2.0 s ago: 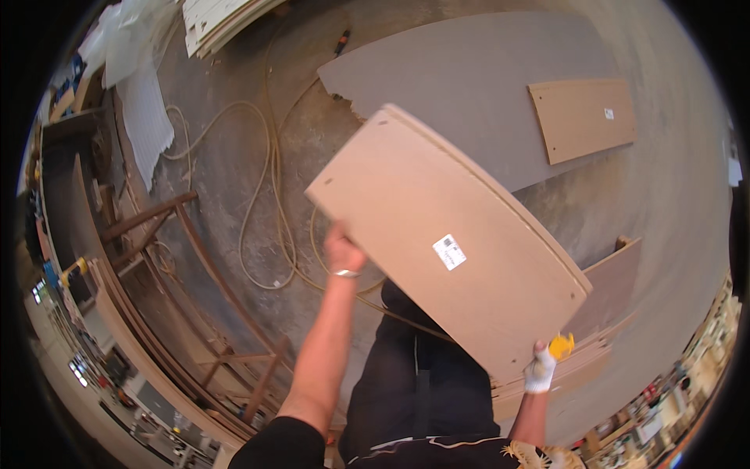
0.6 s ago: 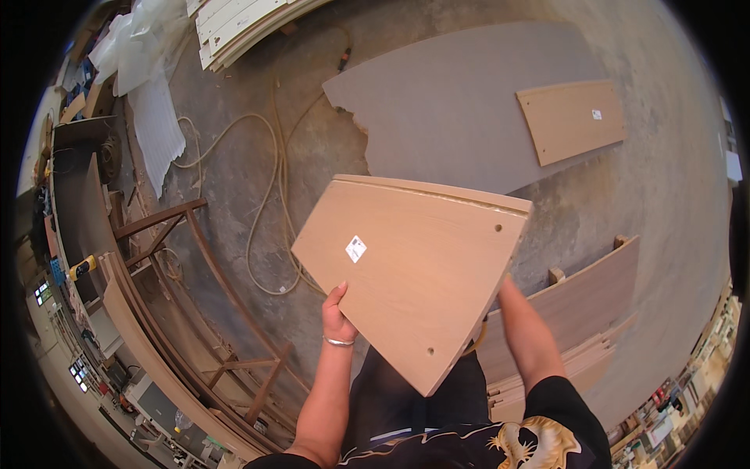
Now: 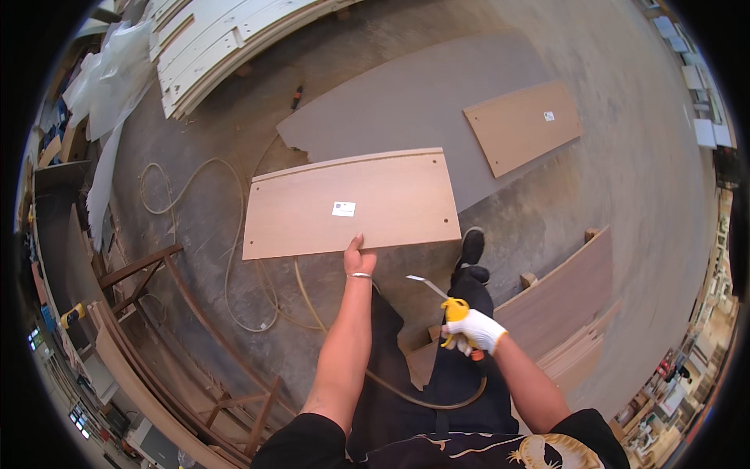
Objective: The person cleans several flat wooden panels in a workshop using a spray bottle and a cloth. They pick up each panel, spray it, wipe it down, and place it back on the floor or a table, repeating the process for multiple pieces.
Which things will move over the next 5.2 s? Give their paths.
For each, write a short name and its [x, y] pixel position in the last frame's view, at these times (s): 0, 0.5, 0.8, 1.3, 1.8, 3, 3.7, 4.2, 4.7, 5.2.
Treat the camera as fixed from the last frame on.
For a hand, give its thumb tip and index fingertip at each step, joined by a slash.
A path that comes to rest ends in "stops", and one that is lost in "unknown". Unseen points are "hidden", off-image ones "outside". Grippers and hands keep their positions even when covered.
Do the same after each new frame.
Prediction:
wooden panel with white label: [349, 203] [370, 213] [373, 208] stops
wooden panel with white label: [525, 125] [525, 125] [525, 125] [536, 140] [602, 106] [612, 123] [583, 159] [590, 167] [577, 178] [564, 171]
yellow air blow gun with hose: [455, 311] [509, 250] [526, 242] [530, 247] [538, 243] [547, 228] [587, 277] [596, 288] [520, 308] [549, 279]
left hand: [359, 234]/[357, 224] [376, 245]/[375, 252] [448, 205]/[437, 210] [500, 201]/[480, 204] [540, 131]/[526, 127] [585, 53]/[552, 46] [520, 168]/[517, 173] [535, 200]/[528, 206] [530, 179]/[526, 183] [505, 170]/[502, 174]
right hand: [450, 325]/[451, 328] [496, 249]/[491, 253] [516, 238]/[509, 242] [521, 241]/[516, 243] [531, 238]/[526, 238] [545, 227]/[539, 220] [569, 261]/[575, 261] [583, 279]/[579, 270] [537, 276]/[524, 272] [539, 245]/[533, 237]

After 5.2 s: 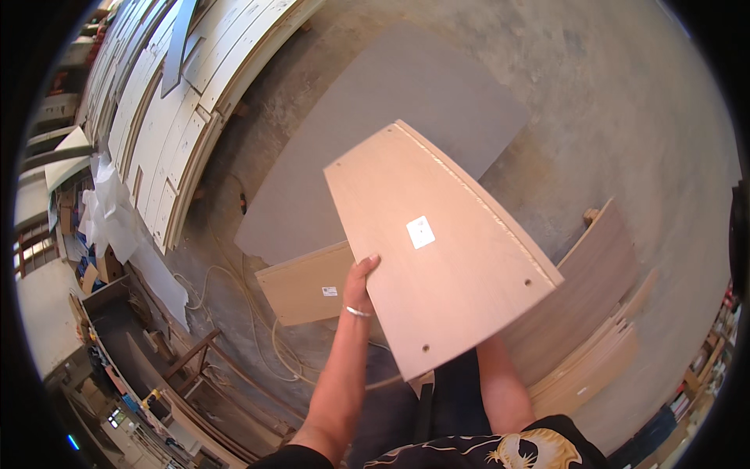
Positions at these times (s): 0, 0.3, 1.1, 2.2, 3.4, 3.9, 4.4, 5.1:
wooden panel with white label: [434, 240] [393, 200] [355, 237] [334, 275] [303, 314] stops
yellow air blow gun with hose: [489, 332] [503, 313] [442, 293] [357, 302] [316, 419] [298, 432] [225, 422] [248, 416]
left hand: [375, 255]/[387, 249] [376, 227]/[377, 222] [387, 264]/[381, 258] [337, 303]/[351, 309] [248, 380]/[262, 384] [300, 451]/[292, 444] [474, 441]/[477, 436] [420, 466]/[422, 462]
right hand: [486, 285]/[475, 280] [489, 310]/[481, 309] [429, 305]/[427, 308] [354, 317]/[355, 317] [320, 428]/[325, 429] [304, 438]/[308, 435] [244, 425]/[247, 425] [260, 422]/[259, 416]

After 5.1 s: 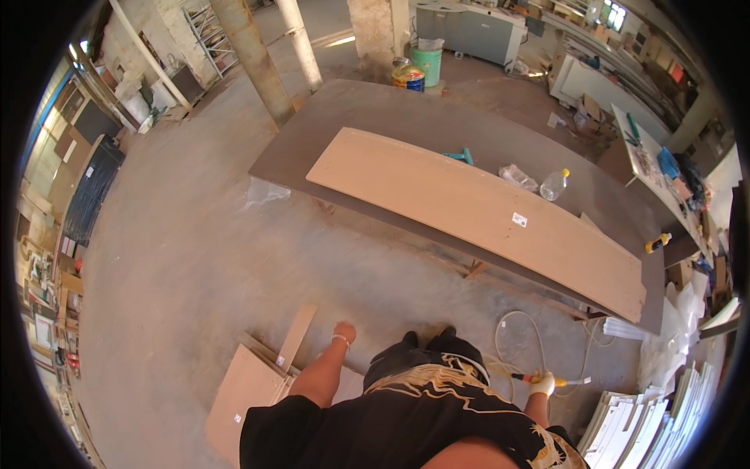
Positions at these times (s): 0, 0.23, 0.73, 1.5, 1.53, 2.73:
yellow air blow gun with hose: [555, 382] [551, 390] [508, 364] hidden hidden hidden
left hand: [351, 331]/[350, 332] [346, 369]/[344, 370] [375, 295]/[376, 294] [368, 309]/[376, 305] [366, 306]/[374, 301] [344, 250]/[342, 252]
right hand: [546, 368]/[546, 367] [549, 375]/[546, 376] [504, 363]/[501, 362] [493, 333]/[487, 340] [489, 332]/[484, 340] [448, 335]/[454, 334]

